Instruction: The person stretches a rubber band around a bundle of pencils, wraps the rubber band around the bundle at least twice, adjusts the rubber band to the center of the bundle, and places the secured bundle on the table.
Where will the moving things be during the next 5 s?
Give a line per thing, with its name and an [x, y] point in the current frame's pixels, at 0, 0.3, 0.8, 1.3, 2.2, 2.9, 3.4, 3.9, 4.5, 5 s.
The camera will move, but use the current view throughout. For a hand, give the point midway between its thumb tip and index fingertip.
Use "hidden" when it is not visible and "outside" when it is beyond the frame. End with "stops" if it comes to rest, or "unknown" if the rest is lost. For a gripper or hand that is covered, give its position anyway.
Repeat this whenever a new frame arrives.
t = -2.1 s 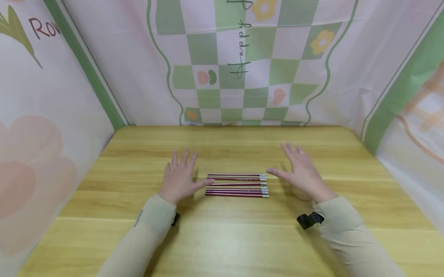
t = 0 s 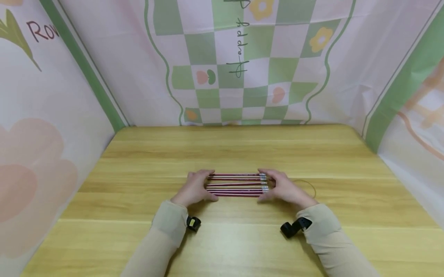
left hand: [226, 184] [226, 183] [228, 184] [227, 185] [223, 187] [222, 189] [223, 190] [226, 188] [241, 187] [247, 186]

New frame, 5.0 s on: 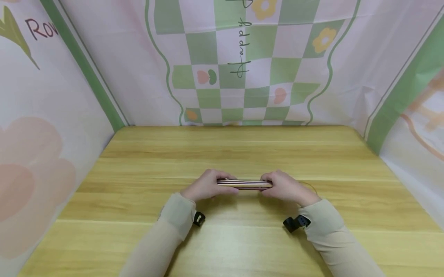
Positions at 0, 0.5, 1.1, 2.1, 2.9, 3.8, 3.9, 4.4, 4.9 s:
bundle of red pencils: [244, 184] [246, 186] [249, 184] [247, 185] [247, 184] [245, 180] [245, 180] [245, 177] [247, 172]
tan rubber band: [305, 190] [305, 190] hidden [304, 193] [282, 172] [274, 173] [271, 174] [265, 176] [267, 173]
left hand: [248, 188] [251, 187] [249, 186] [248, 186] [248, 185] [246, 182] [246, 182] [245, 180] [245, 177]
right hand: [271, 192] [272, 193] [275, 189] [303, 186] [294, 164] [277, 173] [274, 174] [269, 178] [269, 177]

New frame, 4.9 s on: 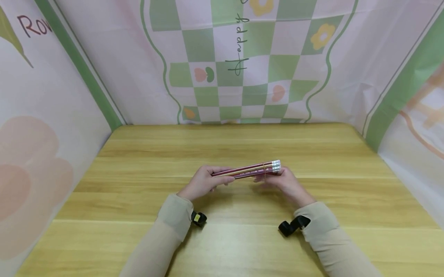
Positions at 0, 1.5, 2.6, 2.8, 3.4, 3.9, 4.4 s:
bundle of red pencils: [245, 171] [246, 159] [239, 174] [239, 173] [241, 176] [241, 165] [244, 154]
tan rubber band: [265, 172] [273, 158] [266, 170] [264, 171] [265, 175] [262, 162] [261, 153]
left hand: [244, 175] [244, 168] [233, 175] [233, 176] [234, 178] [235, 172] [241, 165]
right hand: [268, 175] [278, 154] [263, 172] [264, 174] [265, 177] [258, 170] [270, 154]

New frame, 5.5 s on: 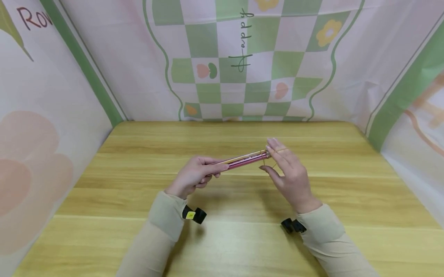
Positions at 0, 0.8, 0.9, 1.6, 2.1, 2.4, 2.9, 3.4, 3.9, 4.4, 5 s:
bundle of red pencils: [240, 161] [243, 170] [243, 171] [242, 172] [240, 169] [240, 170] [245, 175] [244, 173] [245, 177] stops
tan rubber band: [269, 156] [269, 168] [269, 169] [267, 172] [267, 167] [267, 169] [266, 174] [265, 172] [263, 177] [263, 175] [259, 179]
left hand: [237, 167] [235, 174] [235, 174] [235, 175] [233, 173] [234, 172] [240, 177] [238, 175] [241, 178] [240, 177] [243, 179]
right hand: [273, 156] [274, 171] [275, 171] [269, 172] [274, 168] [274, 170] [266, 176] [271, 173] [264, 179] [272, 177] [263, 181]

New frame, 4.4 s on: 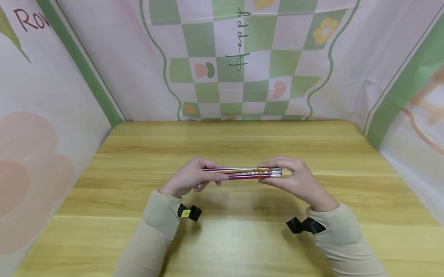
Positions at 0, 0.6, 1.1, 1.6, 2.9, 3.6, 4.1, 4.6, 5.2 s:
bundle of red pencils: [243, 174] [244, 177] [244, 175] [244, 177] [245, 180] [245, 176] [245, 176] [246, 179] [244, 188]
tan rubber band: [261, 174] [257, 178] [257, 175] [255, 178] [252, 181] [245, 176] [244, 176] [249, 179] [248, 188]
left hand: [238, 176] [241, 178] [240, 177] [244, 179] [248, 181] [240, 173] [239, 173] [237, 181] [236, 189]
right hand: [270, 176] [260, 180] [266, 177] [258, 179] [254, 183] [263, 176] [266, 177] [270, 181] [268, 189]

